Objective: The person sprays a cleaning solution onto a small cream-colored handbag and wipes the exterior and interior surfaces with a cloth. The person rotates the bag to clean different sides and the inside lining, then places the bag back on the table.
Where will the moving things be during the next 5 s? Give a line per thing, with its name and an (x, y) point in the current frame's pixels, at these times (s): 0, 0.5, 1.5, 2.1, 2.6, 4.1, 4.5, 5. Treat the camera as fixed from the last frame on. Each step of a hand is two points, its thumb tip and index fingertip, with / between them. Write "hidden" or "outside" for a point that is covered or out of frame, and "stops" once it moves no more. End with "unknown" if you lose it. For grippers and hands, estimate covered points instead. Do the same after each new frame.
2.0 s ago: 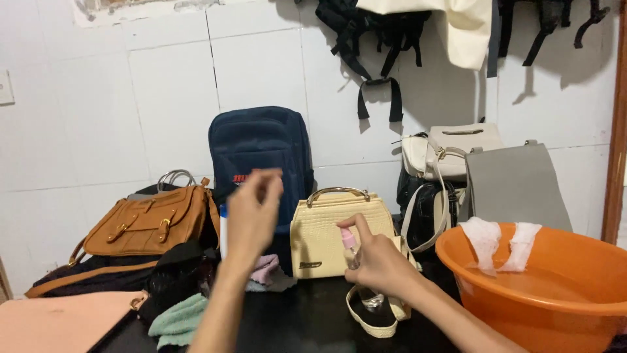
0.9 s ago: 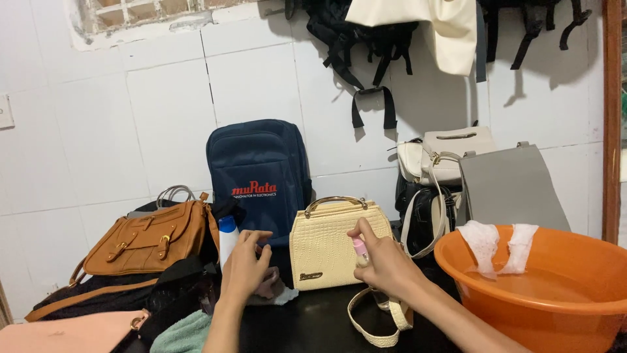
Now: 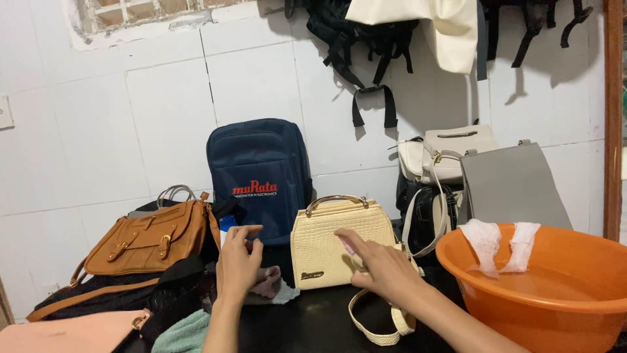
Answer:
clear spray bottle with pink nozzle: (358, 263) (358, 264) (382, 243) (401, 239) (396, 250) stops
pink and gray cloth: (266, 282) (266, 282) (268, 283) (265, 270) (281, 241) (347, 254) (342, 232) (347, 245)
left hand: (257, 240)/(263, 228) (257, 240)/(262, 229) (270, 262)/(274, 260) (269, 274)/(262, 279) (271, 228)/(270, 227) (296, 245)/(293, 231) (299, 244)/(297, 233) (299, 245)/(298, 238)
right hand: (359, 277)/(338, 237) (350, 274)/(344, 241) (383, 220)/(398, 187) (407, 236)/(403, 203) (363, 250)/(349, 224) (358, 249)/(348, 239) (324, 274)/(332, 234) (328, 277)/(338, 239)

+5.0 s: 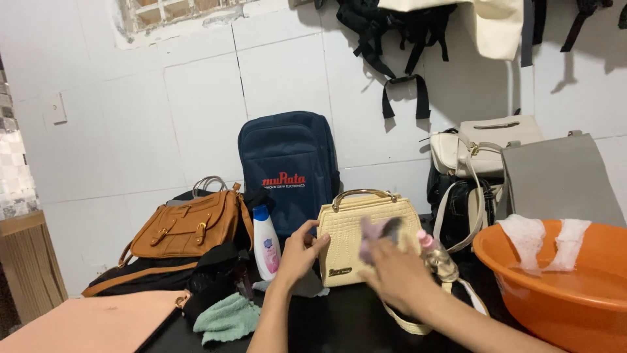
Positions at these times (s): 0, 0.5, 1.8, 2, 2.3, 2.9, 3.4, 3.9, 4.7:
clear spray bottle with pink nozzle: (439, 259) (439, 259) (401, 206) (313, 199) (264, 250) (263, 273) (253, 282) (251, 271) (251, 271)
pink and gray cloth: (378, 235) (376, 236) (368, 238) (386, 224) (394, 224) (367, 237) (397, 225) (405, 222) (403, 222)
left hand: (328, 235)/(327, 228) (329, 235)/(327, 226) (393, 197)/(395, 175) (314, 168)/(309, 144) (274, 219)/(274, 198) (268, 239)/(270, 229) (264, 246)/(261, 235) (339, 229)/(326, 210) (325, 234)/(317, 219)
right hand: (358, 267)/(368, 230) (366, 271)/(370, 244) (373, 274)/(370, 250) (381, 264)/(379, 236) (389, 259)/(396, 240) (374, 273)/(364, 247) (389, 257)/(393, 233) (392, 251)/(397, 231) (394, 254)/(396, 231)

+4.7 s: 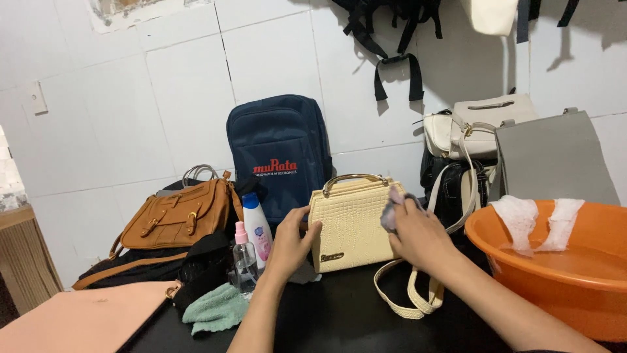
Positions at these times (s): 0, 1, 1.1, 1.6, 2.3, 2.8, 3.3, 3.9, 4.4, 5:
pink and gray cloth: (398, 208) (369, 216) (358, 230) (355, 230) (368, 216) (354, 235) (355, 230) (372, 216) (396, 203) (377, 211)
right hand: (389, 240)/(391, 217) (365, 264)/(364, 218) (359, 268)/(352, 232) (358, 276)/(344, 221) (370, 261)/(362, 227) (359, 275)/(343, 233) (365, 271)/(356, 236) (365, 259)/(361, 203) (380, 242)/(388, 210) (376, 250)/(371, 221)

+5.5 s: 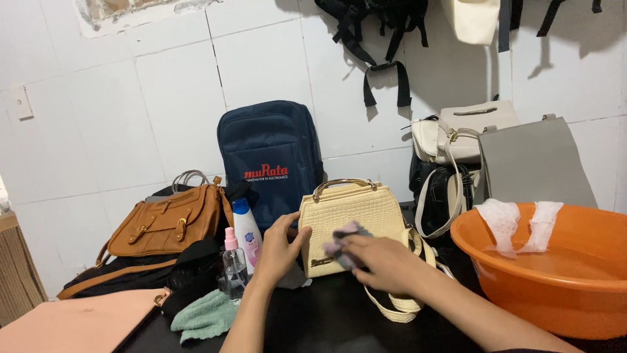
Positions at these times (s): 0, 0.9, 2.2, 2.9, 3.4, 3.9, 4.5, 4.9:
pink and gray cloth: (345, 242) (373, 210) (361, 219) (369, 209) (348, 230) (344, 232) (362, 217) (382, 206)
right hand: (356, 277)/(345, 255) (372, 242)/(367, 225) (354, 246)/(349, 234) (371, 239)/(365, 217) (356, 267)/(339, 241) (350, 277)/(338, 237) (355, 274)/(357, 223) (365, 256)/(368, 216)

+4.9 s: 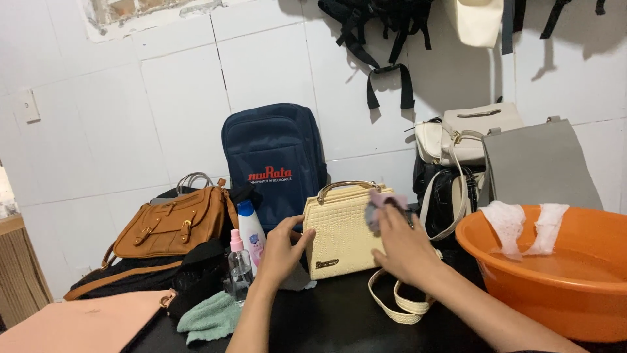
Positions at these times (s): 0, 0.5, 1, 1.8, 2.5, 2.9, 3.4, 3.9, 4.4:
pink and gray cloth: (385, 208) (356, 229) (355, 235) (354, 237) (345, 242) (385, 210) (355, 226) (371, 212) (383, 207)
right hand: (369, 258)/(371, 218) (356, 277)/(349, 236) (352, 283)/(350, 239) (357, 276)/(351, 244) (355, 284)/(347, 241) (378, 252)/(377, 213) (361, 270)/(353, 236) (368, 261)/(369, 218) (376, 249)/(375, 214)

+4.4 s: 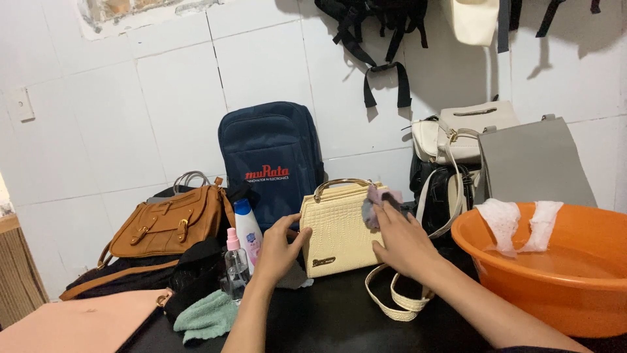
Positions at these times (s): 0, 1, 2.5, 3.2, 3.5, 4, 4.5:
pink and gray cloth: (380, 206) (377, 227) (361, 242) (353, 230) (370, 214) (353, 228) (383, 204)
right hand: (373, 248)/(372, 212) (357, 251)/(371, 246) (345, 282)/(351, 257) (352, 278)/(339, 234) (359, 253)/(360, 212) (350, 272)/(344, 228) (371, 244)/(377, 204)

